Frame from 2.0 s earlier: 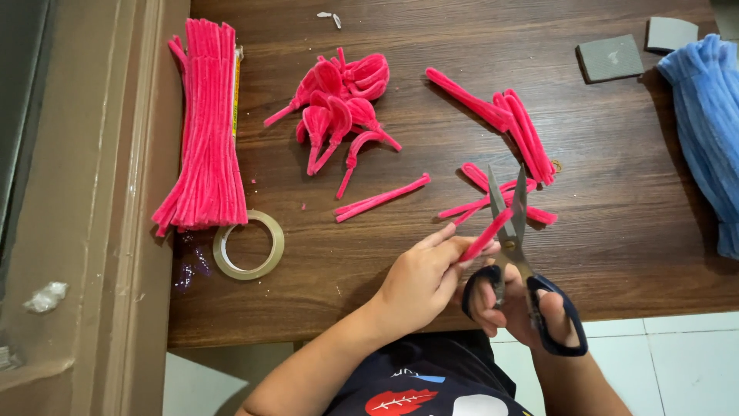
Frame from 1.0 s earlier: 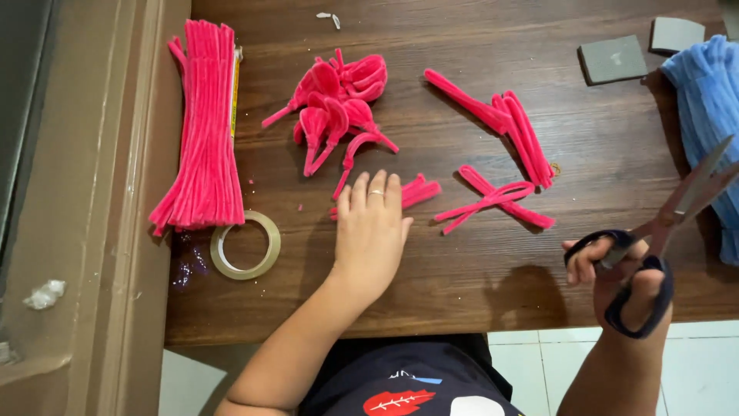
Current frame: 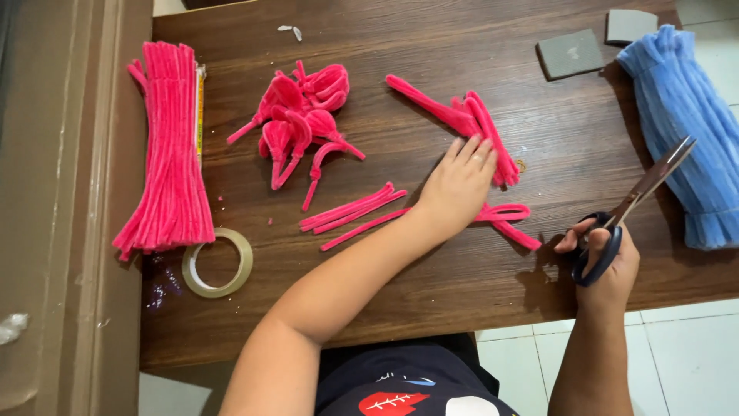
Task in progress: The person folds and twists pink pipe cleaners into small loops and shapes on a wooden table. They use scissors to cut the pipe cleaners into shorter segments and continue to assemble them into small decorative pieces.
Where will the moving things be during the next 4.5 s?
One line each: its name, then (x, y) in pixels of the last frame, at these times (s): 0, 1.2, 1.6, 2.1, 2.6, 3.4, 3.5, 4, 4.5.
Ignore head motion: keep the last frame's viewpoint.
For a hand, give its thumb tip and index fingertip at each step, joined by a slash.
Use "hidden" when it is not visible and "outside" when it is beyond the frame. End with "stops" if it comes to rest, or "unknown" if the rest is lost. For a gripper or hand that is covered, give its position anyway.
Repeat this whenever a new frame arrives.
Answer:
black-handled scissors: (628, 205) (622, 203) (618, 203) (578, 188) (577, 163) (570, 162) stops
short pink pipe cleaner segment: (366, 228) (366, 228) (366, 228) (366, 228) (366, 228) (366, 228) (345, 233) (351, 178) (338, 170)
ribbon-looped pink pipe cleaner: (499, 214) (499, 214) (499, 214) (499, 214) (499, 214) (391, 206) (391, 189) stops
folded pink pipe cleaner: (434, 110) (419, 125) (417, 110) (441, 114) (453, 136) stops
left hand: (484, 180)/(495, 152) (413, 122)/(415, 117) (409, 124)/(395, 124) (441, 147)/(433, 139) (420, 202)/(420, 188) (332, 166)/(327, 162) (323, 161)/(322, 159) (352, 187)/(354, 184) (344, 181)/(359, 180)
right hand: (601, 228)/(580, 230) (590, 225)/(572, 234) (588, 222)/(574, 232) (566, 211)/(586, 222) (583, 191)/(607, 182) (424, 206)/(420, 191) (393, 229)/(387, 213) (407, 181)/(409, 173) (402, 193)/(399, 208)

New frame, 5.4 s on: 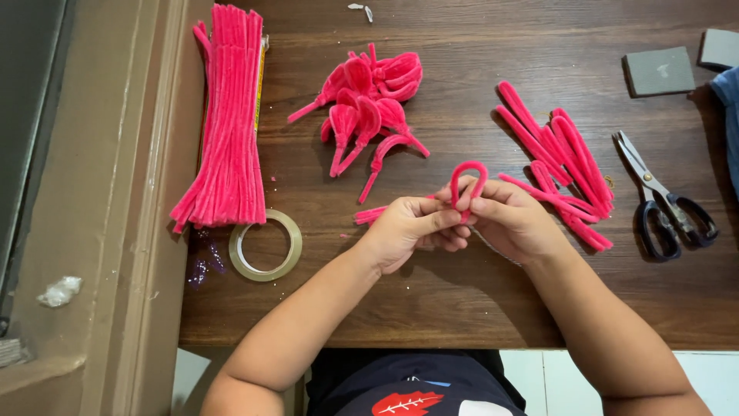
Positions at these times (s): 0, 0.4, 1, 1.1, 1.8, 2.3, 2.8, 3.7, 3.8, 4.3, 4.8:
short pink pipe cleaner segment: (470, 166) (463, 168) (464, 159) (445, 174) (421, 192) (414, 176) (469, 158) (480, 174) (480, 172) (472, 168) (468, 175)
left hand: (459, 216)/(464, 221) (465, 215)/(467, 221) (455, 200)/(453, 181) (460, 209)/(456, 184) (455, 205)/(449, 205) (438, 188)/(432, 185) (443, 195)/(450, 199) (450, 202)/(452, 201) (449, 200)/(451, 198) (454, 205)/(458, 211) (460, 217)/(464, 220)
right hand: (473, 202)/(456, 209) (460, 214)/(448, 215) (472, 201)/(464, 198) (461, 209)/(457, 208) (453, 231)/(452, 235) (446, 230)/(436, 226) (484, 186)/(478, 186) (503, 169)/(461, 189) (512, 163)/(463, 182) (491, 181)/(472, 181) (483, 188)/(464, 192)

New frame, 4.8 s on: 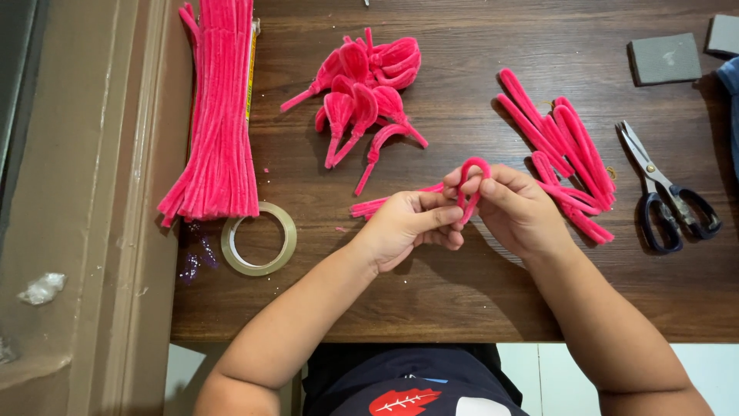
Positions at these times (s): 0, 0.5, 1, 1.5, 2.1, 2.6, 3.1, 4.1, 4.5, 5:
short pink pipe cleaner segment: (473, 168) (471, 185) (475, 191) (480, 195) (479, 198) (479, 199) (485, 176) (480, 157) stops
short pink pipe cleaner segment: (375, 213) (375, 213) (375, 213) (375, 213) (375, 213) (375, 213) (424, 202) (460, 161) (453, 148) (462, 163)
left hand: (459, 210)/(463, 212) (467, 226)/(467, 226) (469, 223)/(470, 231) (471, 221)/(469, 230) (473, 222)/(471, 231) (477, 224)/(473, 233) (408, 199)/(400, 187) (420, 178)/(418, 175) (418, 172)/(426, 166) (446, 199)/(448, 195)
right hand: (483, 180)/(463, 184) (478, 186)/(460, 189) (491, 175)/(475, 178) (496, 172)/(483, 176) (490, 165)/(489, 168) (489, 165)/(491, 172) (486, 168)/(499, 163) (521, 154)/(512, 152) (466, 195)/(466, 188) (447, 206)/(459, 202)

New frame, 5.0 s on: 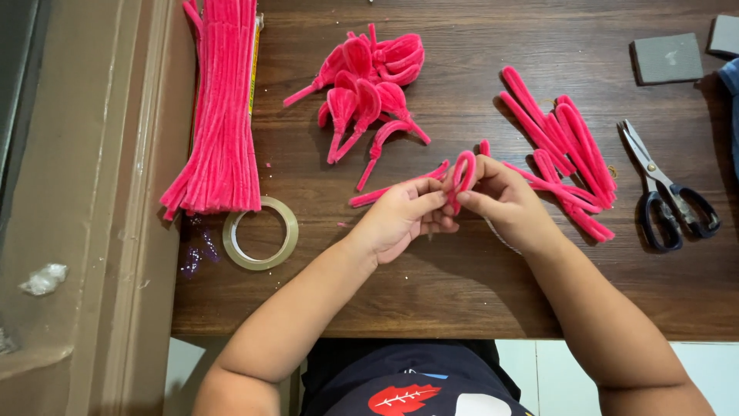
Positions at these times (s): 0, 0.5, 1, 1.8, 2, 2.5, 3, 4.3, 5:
short pink pipe cleaner segment: (465, 158) (469, 156) (467, 162) (476, 188) (477, 191) (477, 191) (483, 176) (473, 153) (473, 153)
short pink pipe cleaner segment: (389, 193) (389, 193) (389, 193) (389, 193) (389, 193) (389, 193) (417, 183) (471, 155) (470, 162)
left hand: (447, 196)/(450, 192) (459, 200)/(460, 199) (463, 204)/(462, 210) (472, 224)/(467, 227) (474, 223)/(468, 226) (473, 225)/(468, 228) (431, 191)/(425, 180) (454, 194)/(466, 213) (462, 212)/(476, 226)
right hand: (450, 202)/(461, 198) (455, 190)/(464, 189) (464, 189)/(470, 187) (489, 171)/(480, 175) (489, 169)/(484, 174) (484, 173)/(483, 175) (480, 155)/(484, 155) (463, 198)/(458, 198) (470, 192)/(457, 192)

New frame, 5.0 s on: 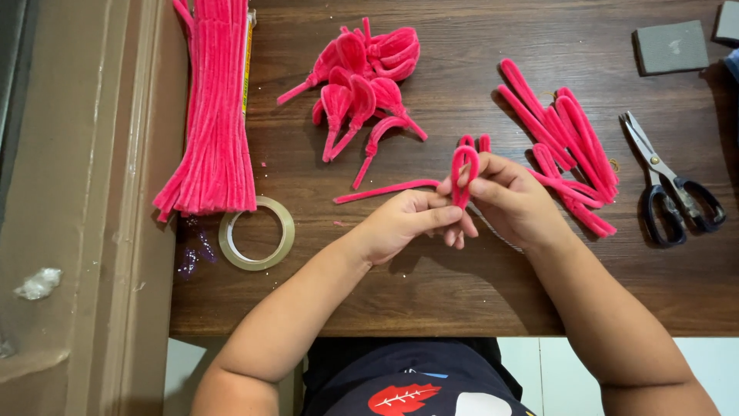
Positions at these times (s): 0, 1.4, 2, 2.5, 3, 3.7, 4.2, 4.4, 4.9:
short pink pipe cleaner segment: (464, 158) (485, 175) (476, 156) stops
short pink pipe cleaner segment: (388, 188) (388, 188) (436, 173) (443, 140) (456, 150) (462, 141) (469, 144) (471, 144) (466, 140)
left hand: (459, 209)/(474, 223) (440, 202)/(435, 192) (424, 177)/(424, 165) (416, 165)/(436, 168) (452, 189)/(464, 210) (452, 189)/(454, 191) (451, 193)/(448, 192) (448, 192)/(444, 189) (427, 165)/(416, 134)
right hand: (465, 189)/(453, 189) (491, 146)/(496, 146) (460, 178)/(453, 173) (460, 188)/(456, 182) (459, 194)/(457, 194) (467, 179)/(471, 181) (464, 178)/(467, 176) (459, 180)/(460, 178) (467, 188)/(467, 186)

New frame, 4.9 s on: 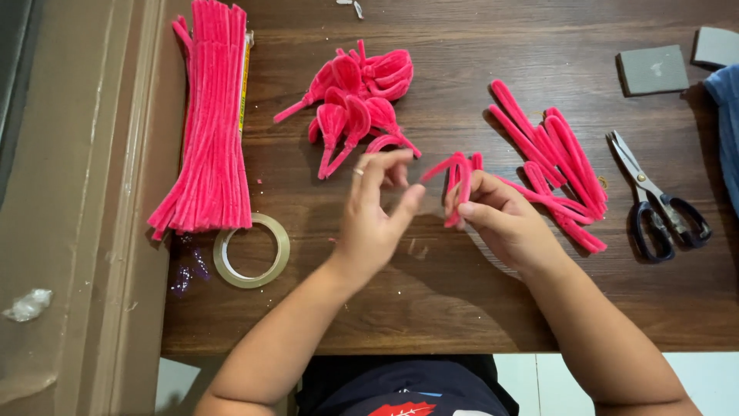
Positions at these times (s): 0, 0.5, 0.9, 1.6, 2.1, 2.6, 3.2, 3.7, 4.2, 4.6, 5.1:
short pink pipe cleaner segment: (468, 177) (468, 177) (468, 177) (468, 177) (468, 177) (468, 177) (468, 177) (468, 177) (468, 177) (470, 184) (449, 208)
short pink pipe cleaner segment: (458, 159) (459, 168) (463, 176) (460, 204) (463, 207) (461, 205) (428, 176) stops
left hand: (420, 185)/(409, 154) (438, 208)/(456, 213) (449, 223)/(462, 235) (464, 238)/(469, 250) (462, 238)/(463, 253) (459, 232)/(460, 249) (442, 210)/(439, 209) unknown
right hand: (460, 206)/(460, 205) (453, 208)/(460, 207) (460, 212)/(463, 210) (470, 200)/(461, 198) (476, 192)/(472, 191) (475, 184)/(474, 183) (571, 129)/(575, 138) (578, 126)/(587, 138) (505, 158)/(510, 152) (467, 182)/(469, 164) (463, 194)/(467, 188)

